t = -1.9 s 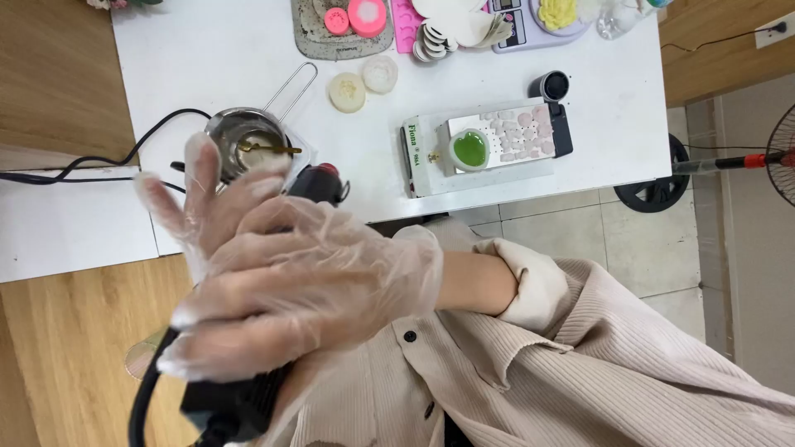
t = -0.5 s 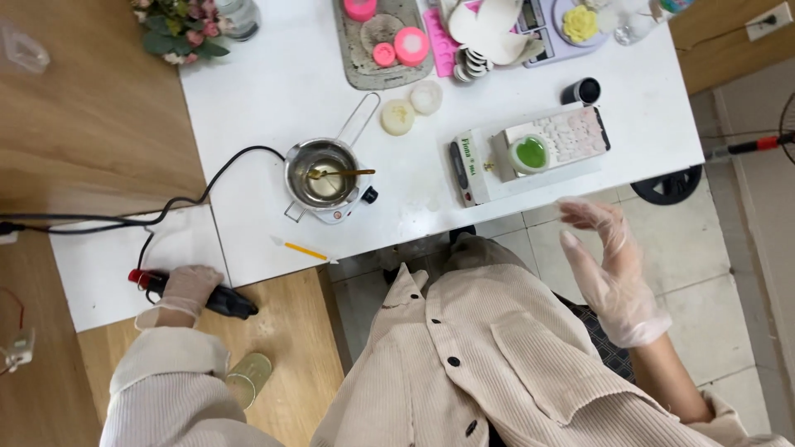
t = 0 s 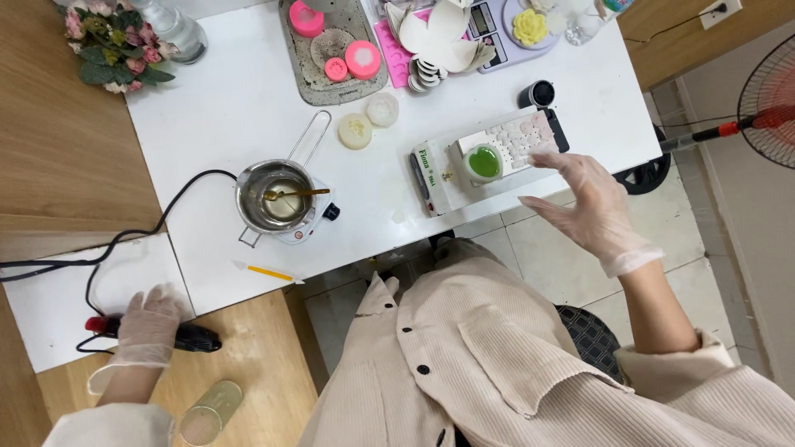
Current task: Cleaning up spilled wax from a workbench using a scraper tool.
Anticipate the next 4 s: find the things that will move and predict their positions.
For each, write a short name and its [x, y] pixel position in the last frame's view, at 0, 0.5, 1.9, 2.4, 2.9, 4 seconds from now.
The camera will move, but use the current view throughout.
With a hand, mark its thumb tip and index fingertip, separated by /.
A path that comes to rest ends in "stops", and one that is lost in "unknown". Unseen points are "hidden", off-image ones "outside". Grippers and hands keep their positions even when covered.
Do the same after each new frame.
black and red heat gun: [157, 333] [141, 341] stops
round mold with green wax: [483, 163] [483, 163] [436, 198] [358, 110] [327, 49] [299, 18]
left hand: [165, 321]/[178, 306] [393, 318]/[378, 315] [431, 210]/[421, 201] [339, 110]/[335, 102] [303, 33]/[304, 30] [280, 15]/[278, 12]
right hand: [527, 199]/[539, 155] [504, 211]/[470, 148] [475, 229]/[430, 168] [383, 136]/[345, 58] [332, 67]/outside [295, 35]/outside

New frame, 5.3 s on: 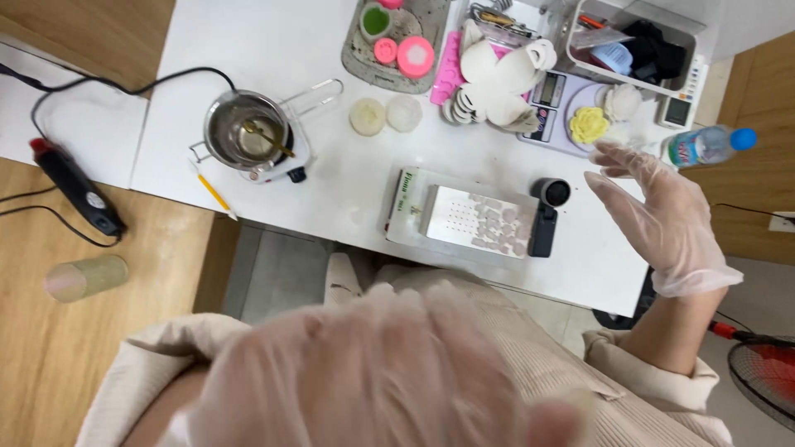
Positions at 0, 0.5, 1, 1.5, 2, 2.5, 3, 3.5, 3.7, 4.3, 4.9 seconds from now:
white Fiona heating plate: [455, 217] [455, 217] [455, 217] [443, 241] [446, 232] [446, 232] [450, 236] [446, 238] [439, 231] [462, 187] [462, 187]
metal box grater: [484, 222] [484, 222] [484, 222] [474, 241] [479, 235] [477, 236] [479, 242] [471, 244] [460, 235] [500, 167] [500, 167]
left hand: [318, 405]/[311, 361] [388, 353]/[366, 331] [387, 211]/[360, 207] [405, 241]/[374, 236] [413, 235]/[377, 234] [409, 238]/[377, 239] [413, 240]/[382, 238] [406, 242]/[375, 235] [400, 234]/[370, 232] [361, 241]/[354, 241] [230, 203]/[222, 214]
right hand: [595, 181]/[609, 149] [590, 243]/[583, 232] [531, 242]/[518, 242] [509, 237]/[497, 229] [500, 231]/[491, 217] [505, 231]/[497, 219] [510, 239]/[502, 226] [513, 243]/[509, 231] [508, 233]/[501, 225] [555, 199]/[539, 214] [258, 211]/[258, 217]

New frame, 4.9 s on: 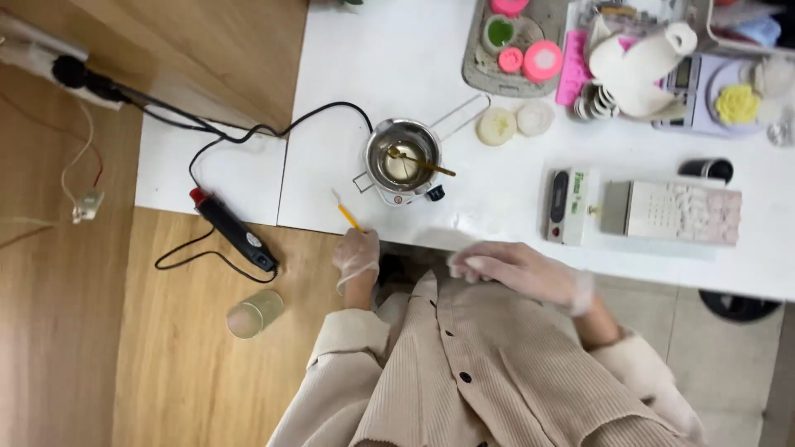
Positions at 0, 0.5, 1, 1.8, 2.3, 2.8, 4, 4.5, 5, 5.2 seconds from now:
yellow-handled scraper: [349, 215] [402, 236] [514, 235] [532, 210] [528, 203] [529, 201] [534, 206] [530, 205] [522, 202] [519, 202]
left hand: [369, 230]/[357, 239] [407, 269]/[399, 264] [445, 230]/[446, 234] [460, 235]/[460, 235] [457, 234]/[457, 236] [450, 234]/[450, 235] [514, 182]/[542, 171] [506, 183]/[540, 179] [494, 189]/[529, 182] [493, 190]/[528, 183]
right hand: [478, 260]/[458, 259] [401, 248]/[411, 247] [514, 246]/[505, 250] [530, 220]/[532, 223] [526, 212]/[527, 220] [526, 210]/[528, 218] [533, 212]/[531, 221] [530, 211]/[531, 214] [523, 218]/[527, 211] [521, 221]/[525, 212]

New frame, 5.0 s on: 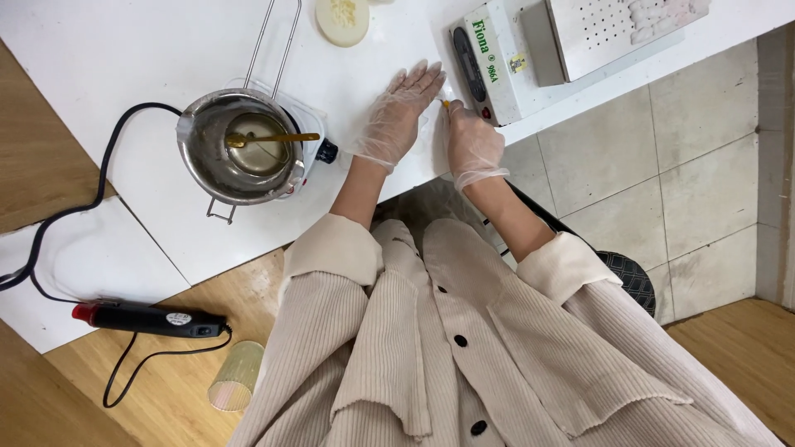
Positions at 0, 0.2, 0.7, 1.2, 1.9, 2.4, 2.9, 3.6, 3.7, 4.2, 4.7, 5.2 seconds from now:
yellow-handled scraper: [445, 104] [442, 108] [437, 113] [433, 115] [323, 131] [276, 152] [277, 158] [285, 158] [288, 157] [368, 144] [454, 141] [444, 123]
left hand: [407, 108]/[440, 74] [406, 111]/[439, 76] [403, 122]/[429, 84] [404, 125]/[423, 88] [279, 162]/[265, 98] [267, 176]/[256, 126] [250, 171]/[226, 130] [235, 156]/[237, 156] [236, 154]/[238, 157] [266, 170]/[234, 148] [416, 181]/[385, 139] [418, 142]/[376, 105]
right hand: [457, 121]/[457, 107] [457, 125]/[456, 109] [449, 129]/[448, 117] [443, 127]/[443, 121] [328, 144]/[346, 138] [284, 166]/[292, 153] [297, 177]/[292, 156] [294, 171]/[297, 160] [297, 169]/[298, 161] [377, 160]/[367, 160] [458, 152]/[461, 146] [453, 134]/[454, 127]

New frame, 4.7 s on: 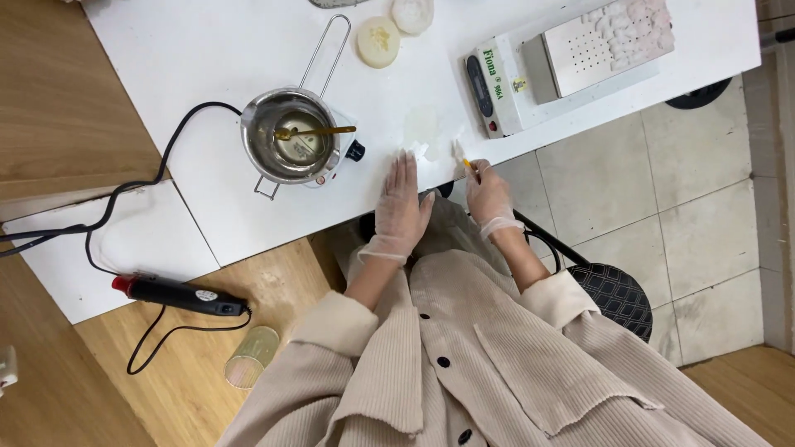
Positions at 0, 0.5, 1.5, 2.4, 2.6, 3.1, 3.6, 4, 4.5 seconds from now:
yellow-handled scraper: [466, 163] [457, 146] hidden [435, 142] [433, 146] [329, 147] [327, 150] [326, 150] [304, 156]
left hand: [430, 195]/[404, 155] [434, 162]/[398, 126] [445, 156]/[440, 115] [438, 151]/[420, 111] [432, 157]/[412, 110] [325, 168]/[277, 121] [318, 176]/[309, 126] [306, 160]/[281, 119] [268, 157]/[285, 110]
right hand: [469, 172]/[472, 168] [465, 156]/[466, 150] [447, 153]/[448, 147] [436, 150]/[442, 145] [432, 154]/[443, 153] [336, 154]/[350, 147] [336, 159]/[345, 152] [336, 159]/[350, 156] [316, 163]/[326, 155]

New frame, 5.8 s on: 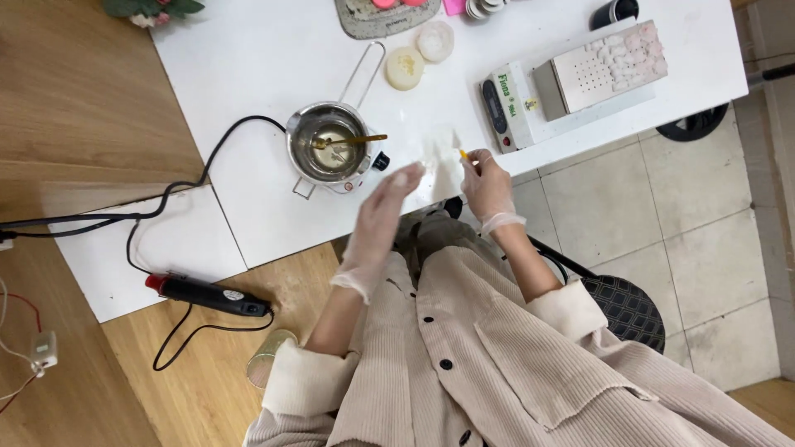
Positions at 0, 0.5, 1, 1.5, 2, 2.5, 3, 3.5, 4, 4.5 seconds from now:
yellow-handled scraper: [462, 154] [467, 147] [459, 140] [453, 142] [446, 143] [436, 146] [355, 158] [363, 154] [362, 165] [355, 171]
left hand: [400, 175]/[412, 162] [451, 159]/[426, 122] [455, 157]/[445, 117] [455, 158]/[450, 123] [452, 162]/[442, 126] [439, 167]/[415, 119] [303, 158]/[321, 135] [304, 153]/[338, 140] [299, 155]/[337, 146] [298, 152]/[333, 139]
right hand: [462, 167]/[465, 164] [470, 160]/[474, 149] [463, 156]/[467, 146] [458, 150]/[458, 146] [453, 152]/[455, 149] [439, 151]/[449, 152] [369, 166]/[371, 163] [370, 166]/[374, 162] [371, 171]/[378, 169] [371, 172]/[377, 168]

